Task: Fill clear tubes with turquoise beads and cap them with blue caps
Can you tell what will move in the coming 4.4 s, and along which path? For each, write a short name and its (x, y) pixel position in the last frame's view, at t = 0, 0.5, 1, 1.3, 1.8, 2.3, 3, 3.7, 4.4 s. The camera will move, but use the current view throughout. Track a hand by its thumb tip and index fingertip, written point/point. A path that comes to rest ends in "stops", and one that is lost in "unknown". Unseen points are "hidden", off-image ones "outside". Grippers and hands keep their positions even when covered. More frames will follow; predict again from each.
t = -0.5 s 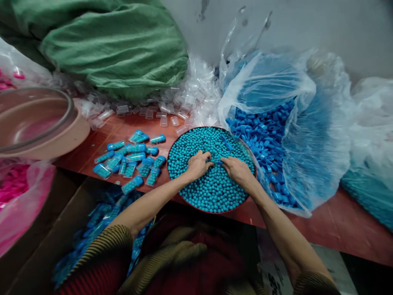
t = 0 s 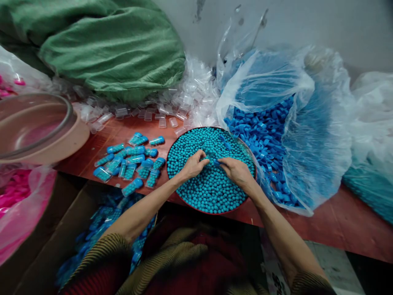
clear tube of turquoise beads: (204, 160) (209, 162) (208, 166) (210, 166) (210, 173) (191, 166) (152, 152) stops
blue cap: (217, 163) (212, 157) (209, 161) (211, 163) (210, 165) (193, 163) (153, 148) stops
blue cap: hidden hidden hidden hidden hidden hidden (232, 149) (224, 151) (213, 156)
left hand: (208, 160)/(206, 160) (212, 163)/(212, 152) (211, 164)/(211, 158) (213, 168)/(212, 158) (213, 168)/(213, 162) (190, 165)/(192, 158) (206, 155)/(205, 149) (213, 158)/(212, 154) (212, 161)/(212, 156)
right hand: (221, 164)/(216, 160) (216, 160)/(212, 161) (217, 169)/(211, 164) (217, 162)/(214, 153) (201, 180)/(209, 157) (201, 175)/(203, 158) (232, 151)/(231, 147) (224, 155)/(221, 149) (215, 158)/(210, 159)

